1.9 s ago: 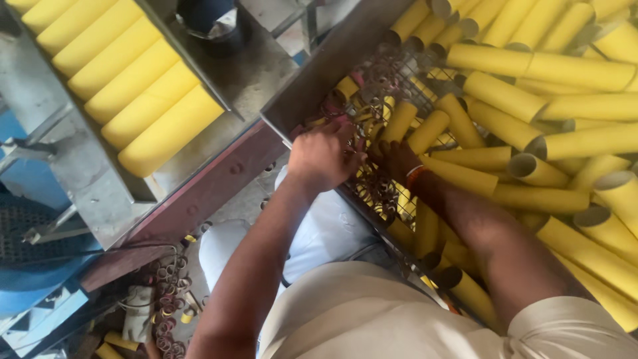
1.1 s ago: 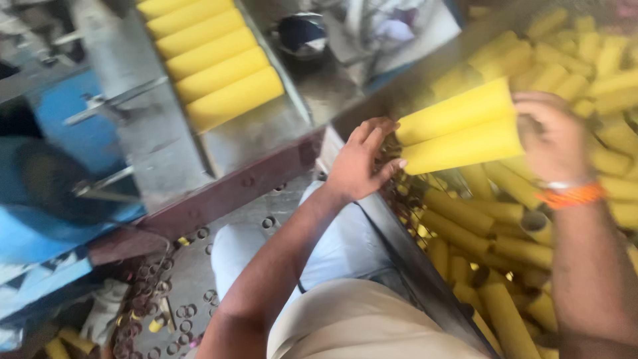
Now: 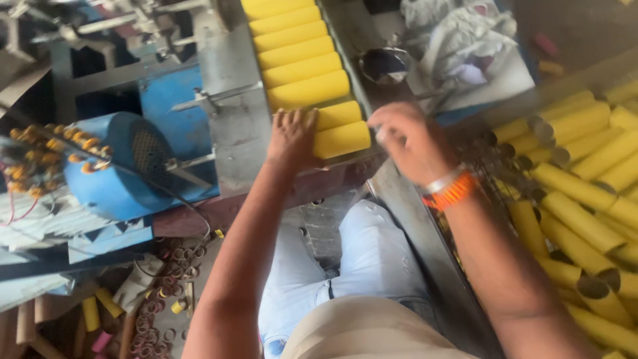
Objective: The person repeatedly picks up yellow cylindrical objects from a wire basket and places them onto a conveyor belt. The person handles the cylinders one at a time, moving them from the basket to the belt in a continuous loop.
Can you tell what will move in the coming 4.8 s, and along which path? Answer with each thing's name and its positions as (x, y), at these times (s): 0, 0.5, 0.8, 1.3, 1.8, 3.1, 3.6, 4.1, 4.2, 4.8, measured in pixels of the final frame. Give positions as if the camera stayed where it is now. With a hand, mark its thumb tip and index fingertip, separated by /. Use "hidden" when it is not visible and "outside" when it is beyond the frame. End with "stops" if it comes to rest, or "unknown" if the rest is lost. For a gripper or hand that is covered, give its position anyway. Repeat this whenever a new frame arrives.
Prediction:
pair of yellow tubes: (329, 131) (292, 63) stops
pair of yellow tubes: hidden (520, 252) (520, 252) (482, 251) (523, 177) (329, 125) (301, 97) stops
pair of yellow tubes: hidden hidden hidden hidden hidden hidden (454, 244) (438, 253) (439, 252) (508, 163)
left hand: (324, 170)/(313, 105) (452, 194)/(465, 157) (457, 197)/(463, 178) (456, 192)/(459, 178) (447, 194)/(445, 194) (328, 163)/(318, 102) (457, 207)/(460, 178) (450, 203)/(452, 182) (450, 201)/(450, 178) (411, 182)/(404, 156)
right hand: (383, 134)/(373, 123) (511, 347)/(489, 320) (572, 214)/(576, 198) (494, 265)/(521, 253) (576, 191)/(593, 177) (475, 152)/(478, 142) (472, 244)/(482, 230) (454, 236)/(463, 218) (453, 236)/(462, 220) (586, 169)/(596, 139)

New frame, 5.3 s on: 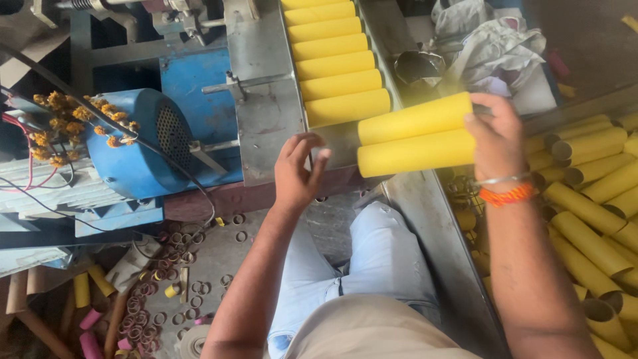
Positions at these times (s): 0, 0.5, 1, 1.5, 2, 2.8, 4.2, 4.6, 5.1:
pair of yellow tubes: (416, 135) (361, 122) (359, 100) stops
pair of yellow tubes: (490, 210) (490, 210) (490, 210) (469, 222) (521, 204) (466, 132) (353, 91) stops
pair of yellow tubes: hidden hidden hidden hidden hidden hidden (468, 303) (458, 296) (567, 211)
left hand: (329, 152)/(321, 140) (354, 158)/(347, 99) (457, 184)/(461, 148) (478, 210)/(480, 189) (495, 205)/(496, 172) (353, 176)/(350, 173) (471, 230)/(469, 212) (480, 221)/(478, 203) (492, 221)/(493, 200)
right hand: (467, 119)/(471, 99) (408, 112)/(415, 106) (496, 226)/(499, 221) (466, 205)/(477, 183) (538, 193)/(530, 184) (523, 121)/(536, 100) (467, 265)/(470, 252) (460, 293)/(461, 284) outside/(634, 217)

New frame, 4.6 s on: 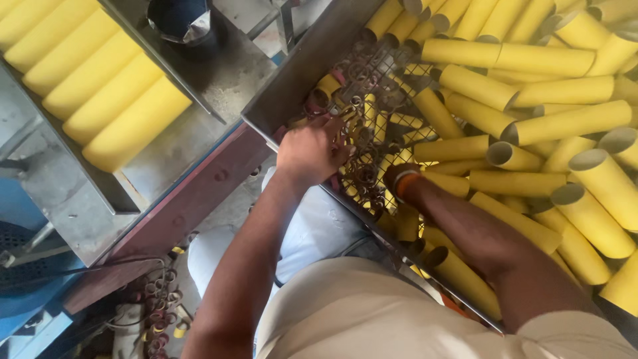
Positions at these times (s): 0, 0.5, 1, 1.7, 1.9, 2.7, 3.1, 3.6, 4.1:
pair of yellow tubes: (401, 199) (415, 90) (246, 105) (164, 135) (164, 133) (120, 113) stops
pair of yellow tubes: hidden hidden hidden hidden hidden (448, 130) (450, 129) (448, 125) (437, 98)
left hand: (348, 148)/(339, 129) (337, 158)/(329, 133) (157, 204)/(155, 197) (199, 164)/(135, 110) (193, 170)/(129, 119) (337, 159)/(327, 127) (334, 157)/(325, 131) (339, 157)/(333, 126) (340, 156)/(329, 131)
right hand: (399, 198)/(398, 187) (486, 74)/(471, 62) (303, 77)/(295, 63) (210, 83)/(188, 77) (310, 67)/(299, 60) (447, 145)/(456, 126) (469, 133)/(487, 110) (468, 124)/(505, 104) (467, 94)/(481, 74)

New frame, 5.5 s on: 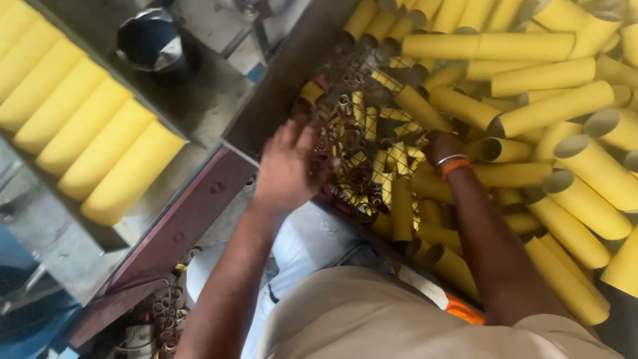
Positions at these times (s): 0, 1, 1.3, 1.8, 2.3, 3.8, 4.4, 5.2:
pair of yellow tubes: (444, 110) (442, 101) (441, 103) (269, 102) (141, 165) (70, 138) stops
pair of yellow tubes: hidden hidden hidden hidden hidden (366, 153) (189, 115) (141, 158)
left hand: (334, 161)/(319, 118) (330, 164)/(323, 139) (332, 167)/(325, 138) (295, 178)/(233, 122) (186, 193)/(104, 144) (328, 154)/(309, 124) (165, 214)/(64, 181) (183, 189)/(105, 137)
right hand: (422, 144)/(423, 135) (435, 117)/(450, 106) (453, 107)/(459, 98) (346, 56)/(349, 38) (180, 123)/(172, 109) (368, 121)/(365, 102) (219, 55)/(195, 24) (177, 110)/(165, 89)

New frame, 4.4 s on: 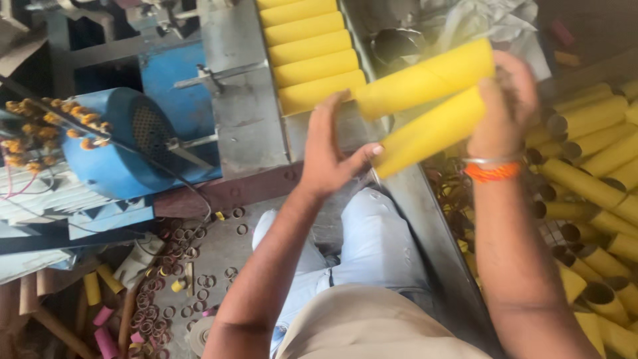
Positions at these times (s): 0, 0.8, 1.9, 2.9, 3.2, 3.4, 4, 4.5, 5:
pair of yellow tubes: (429, 105) (333, 114) (308, 65) (308, 65) (308, 65) (308, 65) (308, 65) (308, 65) hidden
pair of yellow tubes: hidden hidden (510, 245) (449, 129) (327, 117) (325, 115) (313, 87) stops
pair of yellow tubes: hidden hidden hidden hidden hidden hidden hidden (474, 294) (513, 278)
left hand: (381, 151)/(344, 92) (336, 152)/(322, 88) (464, 210)/(459, 185) (421, 184)/(418, 141) (351, 150)/(340, 106) (334, 148)/(324, 103) (450, 184)/(453, 158) (453, 205)/(457, 181) (473, 204)/(470, 183)
right hand: (484, 83)/(491, 59) (390, 100)/(396, 83) (531, 265)/(546, 255) (508, 128)/(527, 97) (360, 94)/(361, 74) (378, 101)/(380, 93) (482, 245)/(483, 237) (465, 269)/(464, 262) (525, 252)/(503, 243)

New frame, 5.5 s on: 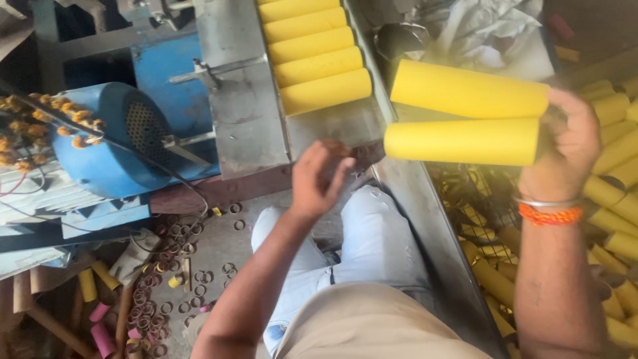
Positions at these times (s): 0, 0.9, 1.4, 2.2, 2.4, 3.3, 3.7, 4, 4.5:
pair of yellow tubes: (466, 116) (333, 109) (313, 76) (313, 76) (313, 76) (313, 76) (313, 76) (313, 76) hidden
yellow tube: hidden hidden hidden (455, 245) (465, 226) (329, 116) (316, 91) stops
yellow tube: hidden hidden hidden (520, 298) (532, 288) (452, 187) (383, 148) (328, 126) (366, 120)
left hand: (350, 160)/(344, 152) (333, 152)/(323, 85) (460, 190)/(472, 153) (462, 203)/(461, 171) (461, 222)/(474, 169) (326, 133)/(329, 97) (391, 176)/(391, 120) (330, 136)/(335, 103) (439, 185)/(452, 164)
right hand: (530, 120)/(542, 105) (434, 118)/(434, 108) (456, 244)/(457, 235) (470, 258)/(465, 225) (484, 250)/(479, 213) (519, 154)/(515, 133) (429, 143)/(434, 122) (439, 145)/(445, 127) (452, 248)/(460, 235)

